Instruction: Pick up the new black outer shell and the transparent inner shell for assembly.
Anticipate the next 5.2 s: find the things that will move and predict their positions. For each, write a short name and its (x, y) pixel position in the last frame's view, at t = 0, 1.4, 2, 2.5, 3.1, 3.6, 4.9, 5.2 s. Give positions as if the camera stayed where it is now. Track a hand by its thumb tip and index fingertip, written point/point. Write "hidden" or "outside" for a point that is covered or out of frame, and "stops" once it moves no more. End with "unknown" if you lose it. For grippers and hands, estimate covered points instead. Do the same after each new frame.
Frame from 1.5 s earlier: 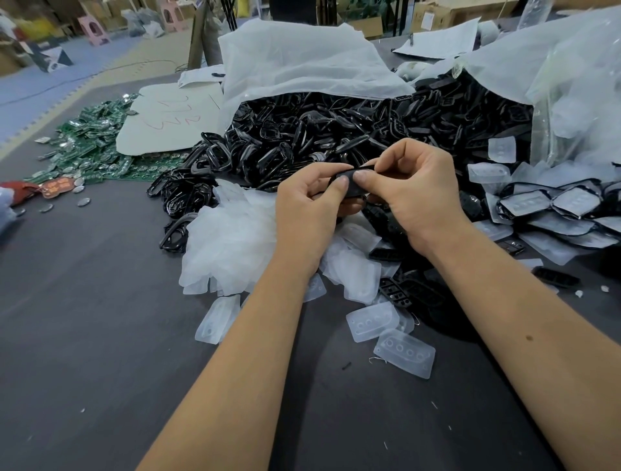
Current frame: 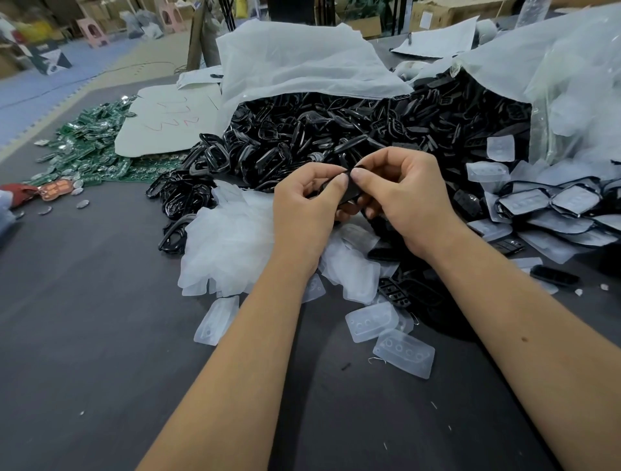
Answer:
black key fob shell with translucent pad: (344, 186) (341, 188) (345, 179) (347, 180) (349, 187) (350, 187) (331, 177) (337, 167)
left hand: (342, 180)/(346, 179) (339, 184)/(340, 185) (340, 177)/(343, 169) (336, 182)/(343, 169) (338, 187)/(345, 177) (340, 188)/(348, 177) (314, 149)/(328, 173) (329, 173)/(336, 164)
right hand: (355, 173)/(357, 175) (355, 176)/(350, 178) (360, 180)/(360, 170) (361, 177)/(359, 175) (365, 183)/(363, 181) (362, 184)/(356, 179) (342, 188)/(342, 181) (351, 181)/(350, 181)

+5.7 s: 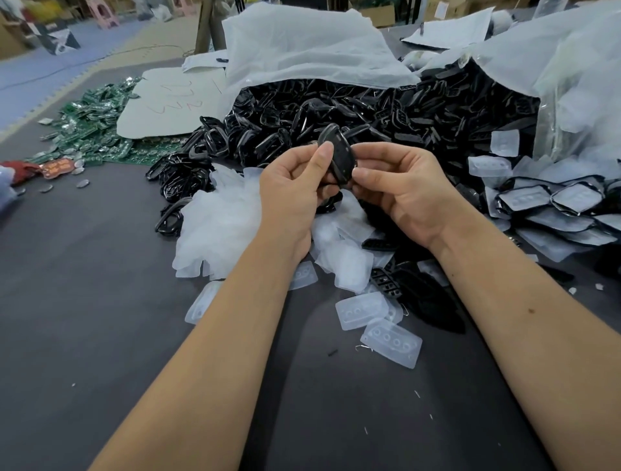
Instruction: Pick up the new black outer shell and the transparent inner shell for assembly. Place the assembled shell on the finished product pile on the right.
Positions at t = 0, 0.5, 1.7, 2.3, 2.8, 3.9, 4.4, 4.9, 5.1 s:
black key fob shell with translucent pad: (337, 153) (345, 157) (368, 172) (473, 163) (595, 185) (572, 199) stops
black outer shell frame: hidden hidden hidden hidden hidden (348, 171) (307, 159) (315, 161) (317, 167)
left hand: (324, 152)/(330, 157) (336, 157)/(336, 162) (364, 177)/(364, 171) (460, 175)/(462, 166) (549, 194)/(582, 200) (326, 185)/(343, 166) (307, 150)/(313, 145) (330, 162)/(321, 146) (330, 168)/(326, 142)
right hand: (356, 176)/(351, 154) (366, 172)/(352, 160) (374, 169)/(373, 162) (505, 167)/(478, 159) outside/(600, 179) (366, 170)/(368, 173) (382, 154)/(378, 157) (353, 209)/(368, 208) (361, 210)/(365, 192)

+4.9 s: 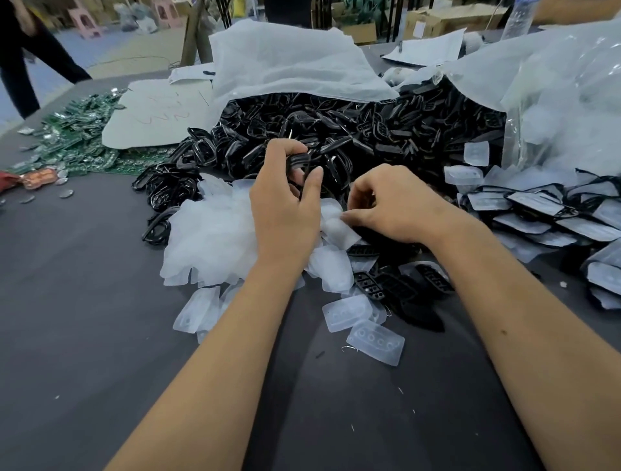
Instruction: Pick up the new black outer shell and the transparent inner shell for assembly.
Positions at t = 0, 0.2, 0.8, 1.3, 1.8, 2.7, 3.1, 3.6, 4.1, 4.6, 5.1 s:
black outer shell frame: (301, 171) (302, 176) (308, 178) (319, 190) (329, 179) (329, 177) (326, 180) (323, 173) (328, 167) (325, 183) (326, 184)
black button insert: hidden (348, 204) (338, 176) (347, 179) (336, 179) (332, 177) (328, 180) (326, 174) (331, 169) (329, 183) (329, 184)
left hand: (314, 172)/(306, 157) (315, 178)/(311, 153) (324, 179)/(315, 163) (304, 166)/(299, 175) (312, 170)/(307, 179) (316, 169)/(313, 179) (312, 165)/(308, 175) (326, 177)/(318, 175) (324, 166)/(319, 170) (320, 183)/(319, 183) (322, 186)/(321, 181)
right hand: (338, 217)/(352, 215) (346, 218)/(349, 200) (339, 189)/(335, 174) (350, 176)/(357, 170) (347, 171)/(350, 173) (338, 181)/(343, 169) (333, 185)/(336, 178) (340, 179)/(343, 168) (349, 178)/(344, 162) (363, 186)/(341, 176) (337, 184)/(341, 181)

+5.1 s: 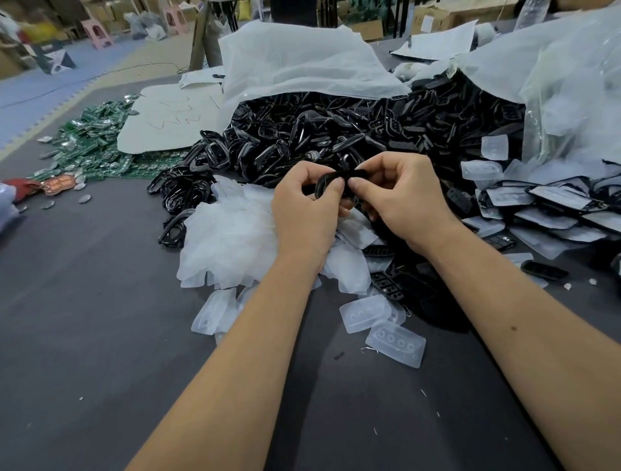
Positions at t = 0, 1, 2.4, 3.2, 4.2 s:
black outer shell frame: (340, 183) (349, 159) (322, 156) (317, 157) (331, 183)
black button insert: (343, 183) (349, 159) (324, 156) (319, 157) (331, 183)
translucent silicone inner pad: hidden hidden (379, 195) (356, 188) (372, 168)
left hand: (336, 184)/(334, 179) (356, 176)/(348, 156) (326, 162)/(322, 149) (324, 167)/(317, 149) (343, 196)/(326, 177)
right hand: (351, 182)/(355, 179) (360, 165)/(364, 157) (387, 184)/(366, 177) (349, 187)/(357, 187) (365, 179)/(378, 173)

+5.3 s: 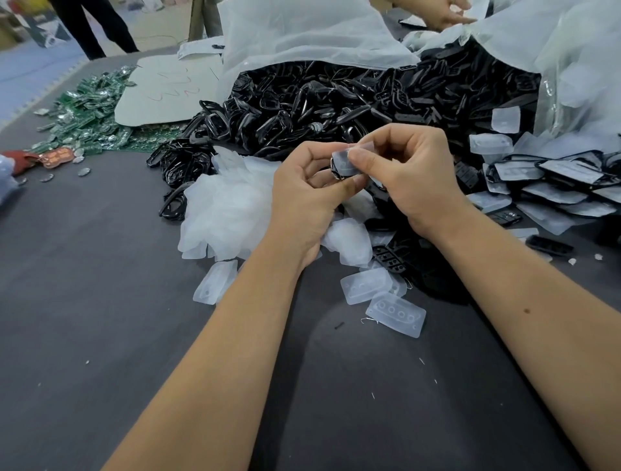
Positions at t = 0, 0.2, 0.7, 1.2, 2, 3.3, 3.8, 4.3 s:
left hand: (364, 187)/(348, 160) (365, 188)/(349, 160) (356, 163)/(351, 153) (329, 175)/(347, 152) (339, 168)/(347, 158) (343, 157)/(342, 163) (342, 163)/(342, 167) (340, 161)/(338, 175)
right hand: (354, 154)/(357, 156) (350, 157)/(356, 158) (356, 153)/(369, 156) (359, 156)/(367, 160) (358, 160)/(373, 150) (360, 159)/(359, 150) (367, 165)/(358, 151) (363, 155)/(356, 154)

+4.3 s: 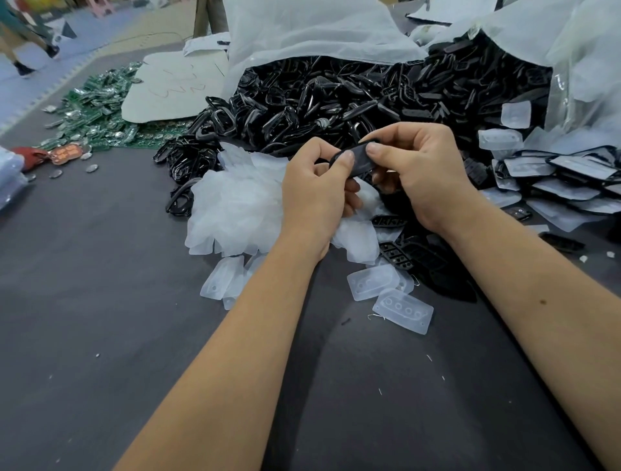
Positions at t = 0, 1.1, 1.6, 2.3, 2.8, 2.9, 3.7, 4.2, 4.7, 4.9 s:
left hand: (346, 157)/(344, 170) (343, 169)/(344, 155) (342, 171)/(345, 157) (340, 170)/(339, 159) (336, 169)/(340, 159) (337, 171)/(341, 160) (330, 160)/(337, 158) (330, 163)/(341, 160) (328, 163)/(346, 155) (348, 152)/(346, 150)
right hand: (370, 151)/(363, 150) (356, 160)/(353, 155) (362, 161)/(351, 155) (367, 148)/(366, 153) (365, 150)/(367, 146) (362, 150)/(362, 154) (383, 133)/(369, 143) (362, 154)/(367, 148) (363, 152)/(365, 153) (367, 151)/(367, 152)

